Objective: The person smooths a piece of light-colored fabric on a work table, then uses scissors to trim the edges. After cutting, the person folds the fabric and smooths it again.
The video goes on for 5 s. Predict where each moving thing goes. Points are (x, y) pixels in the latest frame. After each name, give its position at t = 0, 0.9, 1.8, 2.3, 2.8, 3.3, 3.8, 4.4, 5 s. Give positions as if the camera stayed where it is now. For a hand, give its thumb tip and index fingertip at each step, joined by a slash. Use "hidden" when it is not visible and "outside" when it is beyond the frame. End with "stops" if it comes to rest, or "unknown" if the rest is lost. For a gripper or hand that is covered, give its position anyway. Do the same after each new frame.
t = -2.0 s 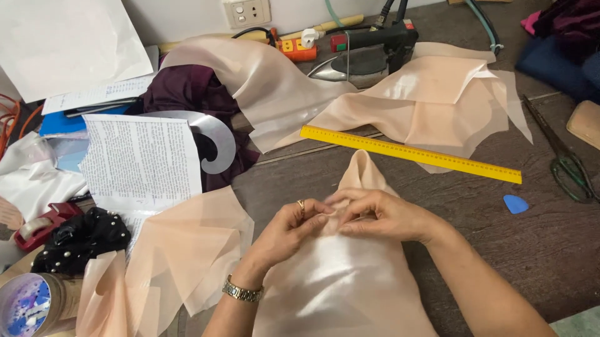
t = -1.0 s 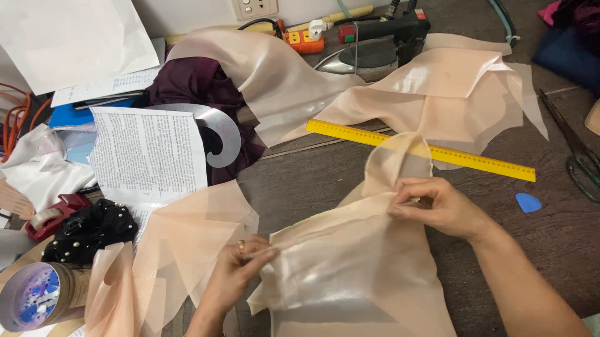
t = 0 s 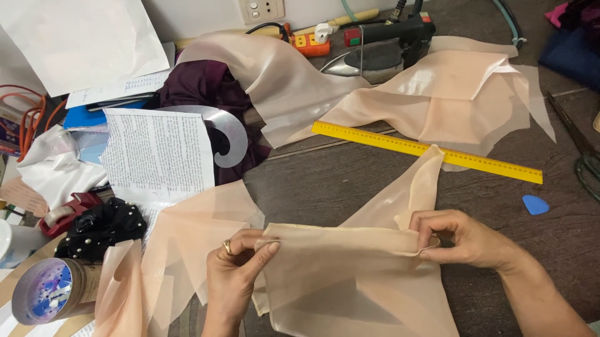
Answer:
hemmed sheer peach fabric piece: (361, 271) (363, 268) (339, 247) (344, 252) (340, 252) (336, 250) (335, 250) (336, 250) (352, 235)
left hand: (277, 246)/(276, 243) (279, 237)/(275, 235) (212, 199)/(197, 203) (210, 203)/(197, 205) (215, 210)/(205, 211) (204, 218)/(193, 219) (208, 221)/(198, 224) (210, 224)/(200, 225) (210, 197)/(203, 189)
right hand: (416, 256)/(425, 256) (430, 246)/(442, 246) (404, 243)/(405, 244) (417, 259)/(435, 255) (406, 253)/(410, 255) (428, 238)/(434, 236) (437, 219)/(441, 216) (436, 216)/(447, 216) (471, 169)/(473, 153)

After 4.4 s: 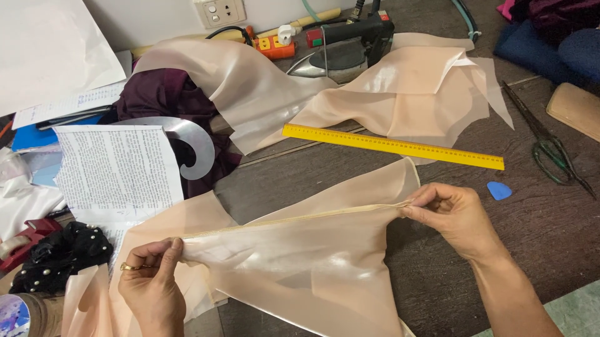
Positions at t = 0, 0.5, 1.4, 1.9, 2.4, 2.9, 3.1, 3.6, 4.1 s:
hemmed sheer peach fabric piece: (309, 257) (321, 242) (439, 309) (367, 267) (361, 255) stops
left hand: (177, 243)/(166, 245) (170, 217)/(161, 210) (178, 323)/(162, 328) (253, 227)/(252, 227) (256, 207)/(252, 206) (257, 208)/(250, 206) (256, 209)/(249, 207) (255, 207)/(256, 206) (284, 211)/(285, 207)
right hand: (404, 213)/(415, 212) (431, 166)/(432, 150) unknown

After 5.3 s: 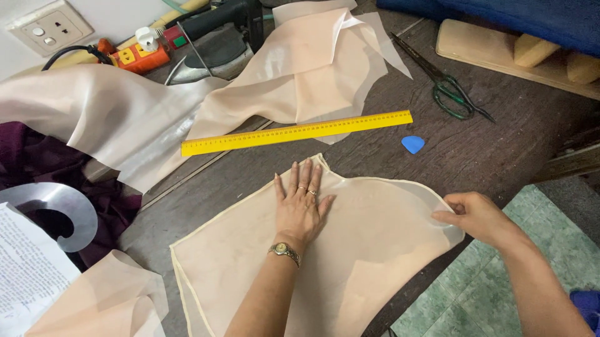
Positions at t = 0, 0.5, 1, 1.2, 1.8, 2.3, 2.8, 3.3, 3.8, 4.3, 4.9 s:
right hand: (434, 216)/(438, 219) (431, 227)/(419, 229) (444, 239)/(436, 235) (451, 231)/(455, 221) (333, 168)/(317, 167) (330, 164)/(318, 166) (332, 164)/(319, 166) (332, 164)/(318, 166) (333, 166)/(321, 170) (332, 165)/(321, 171) (328, 170)/(322, 171)

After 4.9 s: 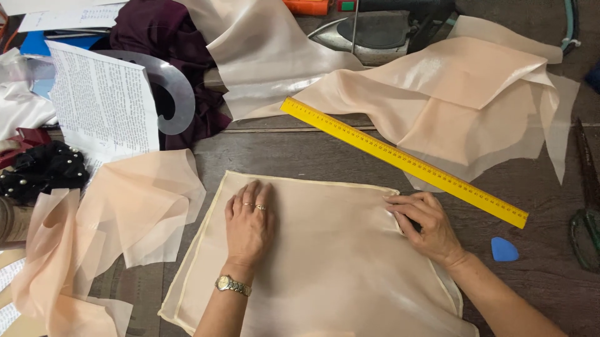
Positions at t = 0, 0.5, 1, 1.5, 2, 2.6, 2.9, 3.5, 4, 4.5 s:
left hand: (265, 213)/(264, 188) (252, 211)/(254, 183) (241, 208)/(243, 180) (332, 227)/(335, 198) (357, 234)/(364, 205) (375, 232)/(376, 206) (378, 236)/(378, 206) (375, 241)/(370, 217) (377, 234)/(373, 203) (354, 221)/(354, 201)
right hand: (393, 213)/(387, 210) (388, 218)/(388, 209) (393, 211)/(389, 209) (398, 209)/(391, 206) (405, 203)/(395, 203) (417, 271)/(421, 251) (430, 257)/(429, 254) (370, 225)/(371, 199) (378, 224)/(375, 198) (376, 222)/(372, 198)

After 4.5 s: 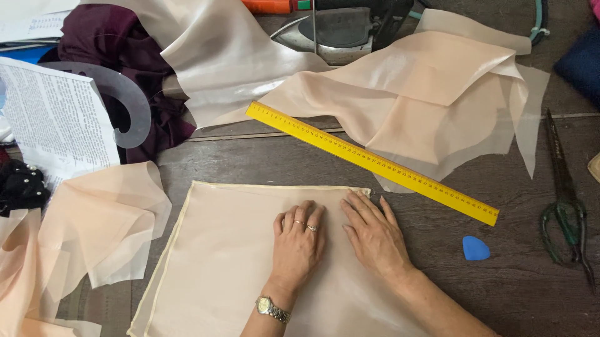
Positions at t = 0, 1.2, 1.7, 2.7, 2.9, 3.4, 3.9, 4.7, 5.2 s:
left hand: (322, 227)/(321, 207) (218, 218)/(209, 193) (209, 219)/(208, 195) (245, 216)/(249, 199) (238, 218)/(244, 201) (232, 216)/(229, 196) (233, 208)/(215, 180) (299, 235)/(303, 206) (350, 249)/(351, 223)

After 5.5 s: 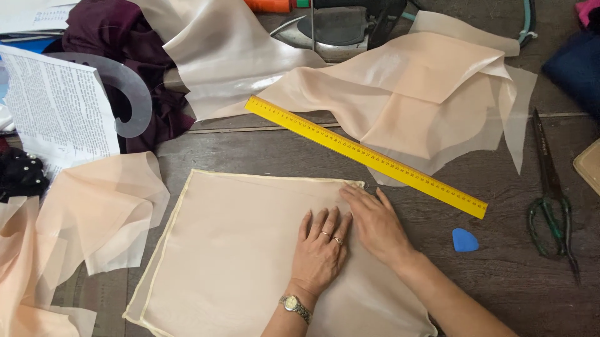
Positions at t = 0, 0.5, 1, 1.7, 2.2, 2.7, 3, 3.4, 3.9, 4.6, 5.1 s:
green-handled tailor's scissors: (551, 187) (551, 187) (552, 184) (470, 237) (459, 238) (453, 240) (451, 240) (451, 241) (450, 242) (451, 240) (435, 235)
right hand: (358, 210)/(343, 190) (542, 205)/(567, 185) (544, 226)/(571, 190) (470, 253)/(465, 233) (458, 249)/(457, 253) (447, 254)/(457, 255) (444, 253)/(460, 255) (442, 252)/(454, 256) (441, 253)/(461, 260) (442, 253)/(447, 241) (425, 245)/(446, 252)

